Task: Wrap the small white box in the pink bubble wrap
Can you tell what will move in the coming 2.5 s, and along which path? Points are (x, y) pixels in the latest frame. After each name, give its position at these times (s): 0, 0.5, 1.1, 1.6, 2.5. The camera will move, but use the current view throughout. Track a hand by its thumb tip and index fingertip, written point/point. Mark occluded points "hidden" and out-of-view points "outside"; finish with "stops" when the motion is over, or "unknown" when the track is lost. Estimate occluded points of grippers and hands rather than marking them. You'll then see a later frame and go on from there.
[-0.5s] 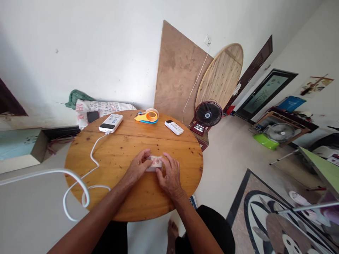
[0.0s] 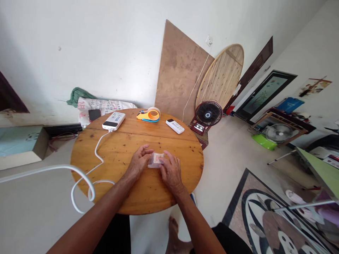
right hand: (162, 165)/(160, 160) (160, 166)/(160, 157) (160, 166)/(162, 154) (161, 165)/(159, 160) (164, 163)/(165, 153)

